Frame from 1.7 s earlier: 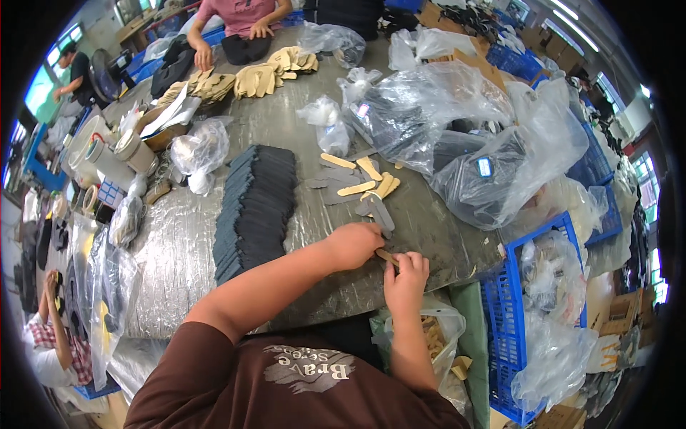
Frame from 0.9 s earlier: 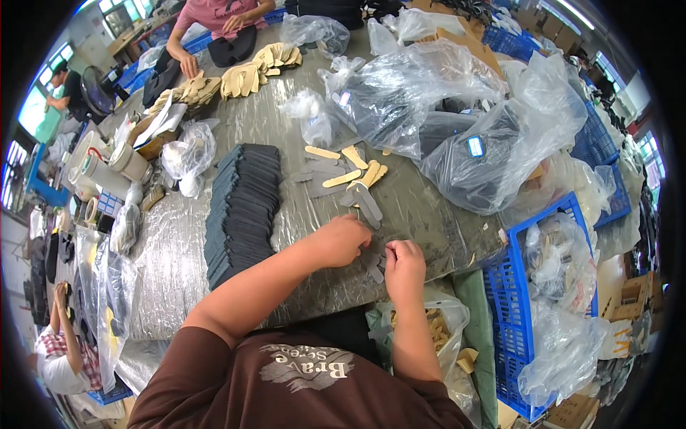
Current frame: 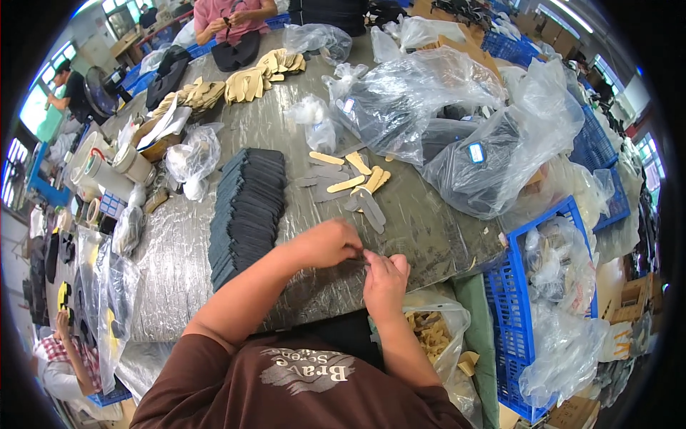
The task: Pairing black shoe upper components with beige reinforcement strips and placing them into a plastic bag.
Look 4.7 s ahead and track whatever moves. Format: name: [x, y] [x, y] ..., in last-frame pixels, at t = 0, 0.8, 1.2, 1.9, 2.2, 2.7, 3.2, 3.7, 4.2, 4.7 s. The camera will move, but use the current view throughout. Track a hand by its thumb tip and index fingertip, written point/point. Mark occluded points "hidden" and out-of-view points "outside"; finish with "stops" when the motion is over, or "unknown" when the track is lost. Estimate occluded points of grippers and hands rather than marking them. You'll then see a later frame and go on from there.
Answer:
fanned bundle of gray and beige strips: [369, 209] [369, 209] [370, 210] [364, 242] [369, 243] [402, 220] [367, 224] [376, 227] [377, 233] [373, 234]
small pale rubber band: hidden hidden hidden hidden hidden [361, 204] [380, 168] stops
left hand: [350, 255]/[358, 251] [356, 257]/[360, 250] [358, 226]/[360, 214] [354, 248]/[356, 239] [358, 254]/[361, 246] [347, 205]/[350, 198] [325, 224]/[327, 208] [348, 232]/[360, 217] [354, 219]/[361, 212] [345, 273]/[350, 263]
right hand: [369, 272]/[364, 261] [364, 267]/[362, 259] [362, 269]/[357, 260] [371, 248]/[371, 236] [376, 235]/[374, 227] [413, 211]/[412, 203] [374, 244]/[373, 235] [357, 270]/[353, 254] [359, 271]/[358, 259] [359, 276]/[362, 255]

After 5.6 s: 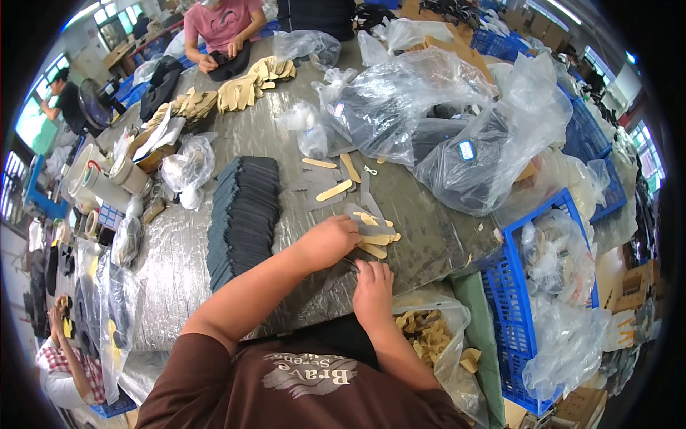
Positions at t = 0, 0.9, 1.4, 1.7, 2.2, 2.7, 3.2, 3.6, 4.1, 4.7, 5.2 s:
small stack of gray and beige strips: [352, 264] [351, 266] [352, 264] [351, 262] [352, 264] [355, 254] [344, 275] [350, 273] [351, 270] [352, 279] [373, 256]
left hand: [350, 247]/[352, 242] [337, 254]/[345, 248] [335, 254]/[334, 251] [332, 242]/[330, 240] [344, 261]/[345, 257] [326, 282]/[320, 273] [335, 253]/[334, 244] [336, 266]/[336, 261] [345, 254]/[348, 249] [339, 280]/[350, 249] [342, 244]/[348, 235]
right hand: [360, 278]/[357, 261] [365, 277]/[359, 267] [364, 279]/[359, 268] [363, 279]/[358, 266] [366, 274]/[362, 260] [378, 273]/[373, 252] [356, 290]/[345, 274] [357, 288]/[347, 270] [364, 284]/[355, 265] [364, 284]/[358, 258] [375, 269]/[373, 249]

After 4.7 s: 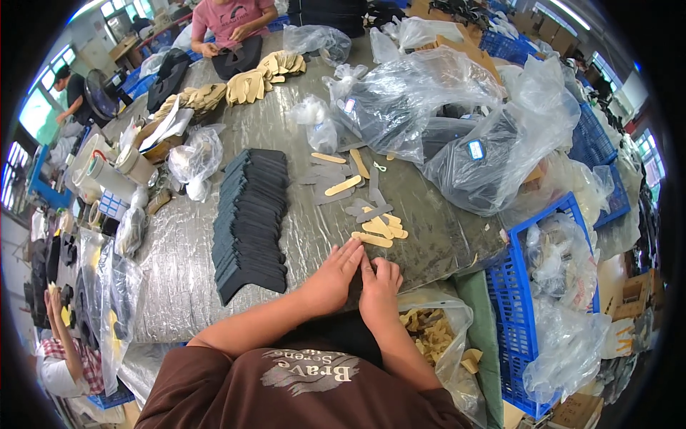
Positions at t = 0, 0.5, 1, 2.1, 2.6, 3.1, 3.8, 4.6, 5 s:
small stack of gray and beige strips: [358, 276] [380, 253] [386, 254] [359, 264] [358, 263] [360, 263] [363, 264] [369, 263] [360, 263]
left hand: [345, 276]/[357, 246] [348, 240]/[355, 231] [371, 262]/[372, 252] [361, 220]/[355, 218] [364, 236]/[369, 231] [358, 248]/[367, 240] [376, 238]/[378, 230] [358, 258]/[361, 255] [348, 226]/[345, 220]
right hand: [369, 281]/[364, 254] [381, 266]/[379, 245] [382, 263]/[385, 246] [369, 271]/[362, 261] [368, 273]/[363, 258] [371, 271]/[368, 257] stops

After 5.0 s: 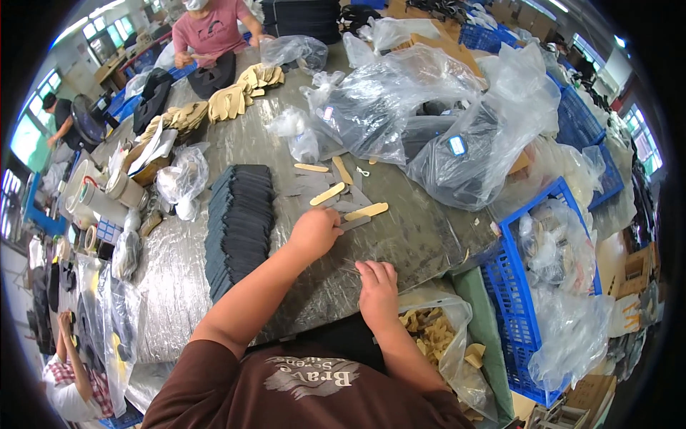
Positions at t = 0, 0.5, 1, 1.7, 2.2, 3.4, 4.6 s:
small stack of gray and beige strips: [352, 269] [352, 266] [352, 265] [350, 266] [351, 268] [349, 265] [344, 227]
left hand: [337, 233]/[334, 227] [358, 227]/[356, 220] [349, 227]/[352, 222] [336, 254]/[345, 247] [342, 255]/[348, 253] [332, 250]/[346, 244] [322, 248]/[321, 221]
right hand: [366, 281]/[359, 265] [364, 281]/[359, 264] [365, 280]/[358, 261] [362, 282]/[358, 264] [363, 281]/[356, 264] [362, 279]/[360, 260] [348, 246]/[350, 233]

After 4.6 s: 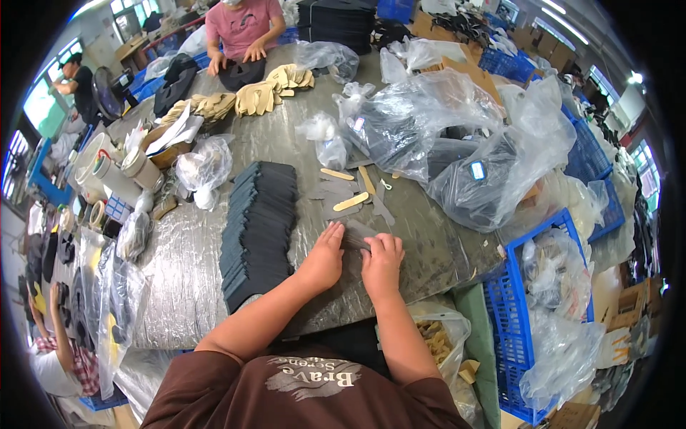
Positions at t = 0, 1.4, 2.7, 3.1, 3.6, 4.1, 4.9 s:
small stack of gray and beige strips: [360, 235] [223, 310] [243, 331] [251, 330] [249, 327] [248, 331] [250, 311]
gray reinforcement strip: hidden hidden hidden hidden hidden [264, 329] [280, 321]
beige backing paper: hidden hidden hidden hidden hidden [278, 321] [310, 329]
left hand: [337, 253]/[339, 227] [209, 289]/[228, 284] [246, 351]/[249, 309] [251, 350]/[259, 311] [250, 325]/[270, 317] [260, 332]/[252, 327] [261, 318]/[260, 317]
right hand: [362, 254]/[366, 242] [258, 307]/[250, 274] [254, 335]/[255, 335] [263, 337]/[263, 336] [263, 336]/[264, 334] [284, 314]/[279, 313] [302, 338]/[297, 328]

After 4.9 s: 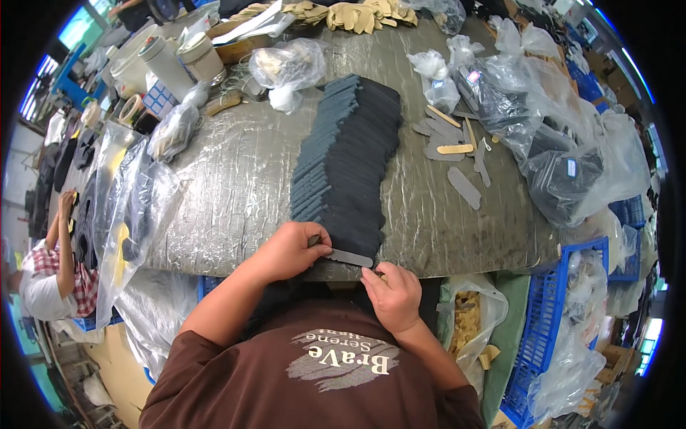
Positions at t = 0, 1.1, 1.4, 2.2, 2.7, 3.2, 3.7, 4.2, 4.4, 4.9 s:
small stack of gray and beige strips: [314, 240] hidden hidden hidden hidden [324, 254] [293, 239] [297, 240] [298, 242] [303, 243]
black shoe upper piece: [341, 261] [341, 255] [320, 240] [236, 203] stops
gray reinforcement strip: [349, 258] [350, 254] [334, 239] [256, 196] stops
beige backing paper: [378, 275] hidden hidden hidden hidden hidden [392, 256] hidden hidden hidden
left hand: [326, 251]/[324, 249] [329, 247]/[324, 242] [303, 236]/[300, 231] [355, 290]/[348, 228] [355, 290]/[352, 233] [344, 265]/[351, 242] [323, 250]/[321, 245] [313, 247]/[308, 247] stops
right hand: [365, 283]/[366, 271] [367, 279]/[367, 272] [365, 277]/[368, 263] [339, 264]/[338, 265] [333, 273]/[337, 271] [337, 270]/[338, 270] [397, 239]/[399, 240] [358, 272]/[354, 263] stops

